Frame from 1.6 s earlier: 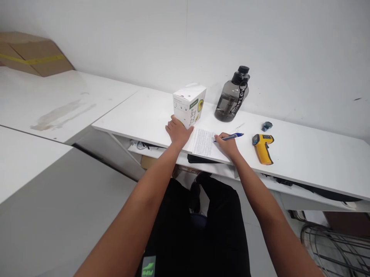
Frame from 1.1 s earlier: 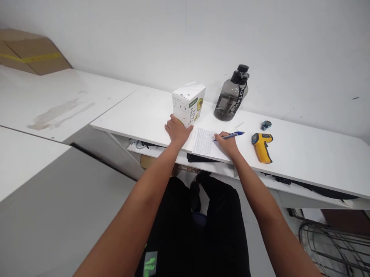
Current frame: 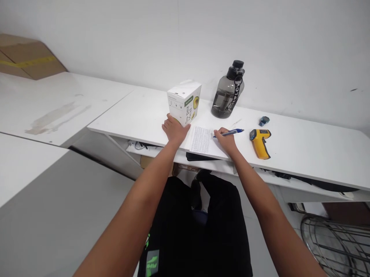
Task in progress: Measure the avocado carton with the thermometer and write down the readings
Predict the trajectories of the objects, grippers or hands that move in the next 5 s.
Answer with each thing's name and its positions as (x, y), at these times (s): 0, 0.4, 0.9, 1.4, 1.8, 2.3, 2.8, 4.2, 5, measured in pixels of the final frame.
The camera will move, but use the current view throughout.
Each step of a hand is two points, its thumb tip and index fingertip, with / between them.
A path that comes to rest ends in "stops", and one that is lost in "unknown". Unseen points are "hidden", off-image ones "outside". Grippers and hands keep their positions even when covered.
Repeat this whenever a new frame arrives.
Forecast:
blue pen: (230, 133) (230, 133) (230, 134) (223, 137) (211, 131) (209, 130) (209, 129) stops
right hand: (215, 131)/(220, 137) (215, 128)/(219, 136) (215, 126)/(218, 134) (214, 130)/(214, 127) (219, 130)/(219, 123) stops

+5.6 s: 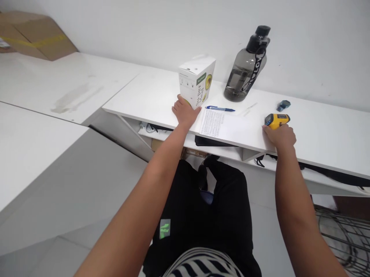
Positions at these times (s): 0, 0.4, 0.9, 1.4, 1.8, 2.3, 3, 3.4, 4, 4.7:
white avocado carton: (197, 80) (197, 80) (186, 91) (202, 198) (204, 197) (210, 201) (214, 204) (206, 194) (181, 158) (184, 93)
yellow infrared thermometer: (276, 122) (272, 121) (281, 123) (239, 208) (232, 221) (239, 229) (243, 229) (243, 213) (248, 199) (247, 195)
left hand: (199, 109)/(181, 93) (200, 103)/(184, 94) (182, 98)/(176, 102) (183, 193)/(180, 177) (186, 201)/(181, 178) (191, 209)/(183, 181) (195, 211)/(186, 184) (189, 204)/(177, 180) (173, 171)/(158, 159) (185, 106)/(166, 101)
right hand: (262, 127)/(278, 126) (263, 127)/(274, 126) (270, 130)/(280, 124) (237, 234)/(233, 221) (235, 251)/(227, 213) (238, 254)/(237, 216) (242, 257)/(237, 218) (241, 238)/(247, 195) (243, 211)/(255, 188) (243, 205)/(255, 187)

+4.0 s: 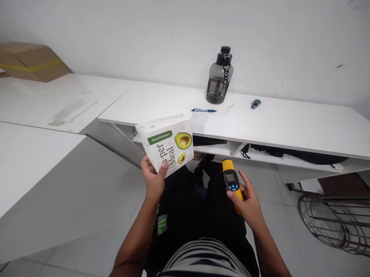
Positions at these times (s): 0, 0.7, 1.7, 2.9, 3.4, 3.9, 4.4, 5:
white avocado carton: (168, 144) (167, 98) (178, 90) stops
blue pen: (203, 110) (203, 110) (203, 110) (203, 110) (200, 107) (220, 112) (218, 113) (217, 113)
yellow infrared thermometer: (232, 180) (232, 178) (254, 113) (246, 113) (250, 118) stops
left hand: (165, 162)/(152, 155) (171, 108)/(155, 107) (185, 111)/(169, 102) (185, 109)/(169, 104) (183, 110)/(169, 105) (184, 110)/(169, 105) (184, 109)/(168, 104) (183, 108)/(164, 103)
right hand: (228, 190)/(238, 172) (228, 186)/(240, 172) (248, 122)/(256, 115) (244, 119)/(244, 109) (205, 109)/(204, 110) (211, 107)/(209, 115) (207, 113)/(211, 120) (207, 114)/(210, 121)

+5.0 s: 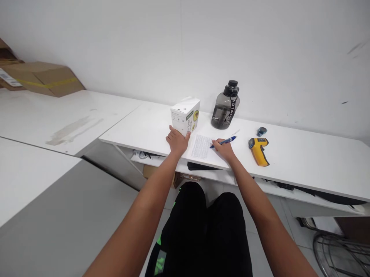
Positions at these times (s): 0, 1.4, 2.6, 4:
right hand: (213, 141)/(216, 148) (215, 140)/(218, 147) (216, 138)/(218, 146) (216, 136)/(215, 140)

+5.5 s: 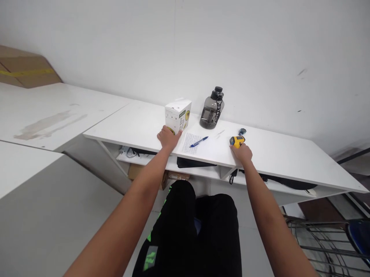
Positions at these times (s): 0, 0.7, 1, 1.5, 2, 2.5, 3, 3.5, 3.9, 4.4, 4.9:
white avocado carton: (178, 116) (171, 117) (166, 117) (166, 117) (166, 118) (167, 118) (168, 117) (175, 136) (184, 162) (192, 180) (194, 184)
yellow infrared thermometer: (237, 142) (246, 139) (248, 140) (251, 143) (256, 148) (259, 149) (260, 150) (260, 150) (255, 156) (229, 211) (227, 212)
left hand: (181, 131)/(169, 127) (173, 126)/(163, 125) (170, 125)/(160, 125) stops
right hand: (231, 145)/(240, 146) (238, 144)/(249, 142) (240, 147)/(250, 144) (242, 149)/(252, 146) (244, 152)/(256, 150) (244, 153)/(258, 152) (244, 153)/(258, 152) (243, 153)/(257, 152) (242, 160)/(246, 154) (224, 233)/(226, 225) (221, 235)/(219, 221)

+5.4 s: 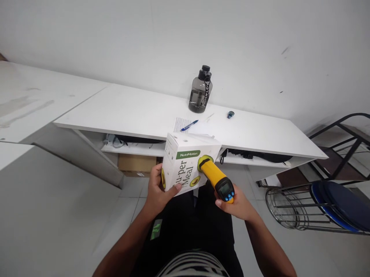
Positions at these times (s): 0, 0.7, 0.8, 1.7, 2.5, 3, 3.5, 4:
white avocado carton: (189, 162) (153, 104) (152, 101) (156, 103) (155, 102) (154, 102) (157, 103) (162, 99)
blue pen: (190, 125) (190, 125) (190, 125) (190, 125) (190, 125) (190, 125) (186, 110) (200, 117)
yellow infrared thermometer: (220, 182) (220, 168) (218, 167) (217, 138) (225, 118) (222, 116) (223, 119) (223, 119)
left hand: (181, 183)/(166, 166) (156, 125)/(132, 116) (154, 115)/(136, 108) (160, 122)/(145, 112) (159, 121)/(142, 113) (158, 124)/(138, 113) (162, 123)/(140, 111) (165, 119)/(144, 111)
right hand: (214, 202)/(216, 195) (208, 179)/(212, 176) (206, 178)/(211, 175) (212, 148)/(222, 139) (222, 124)/(229, 121) (220, 123)/(226, 119) (190, 117)/(191, 119) (191, 115)/(189, 121)

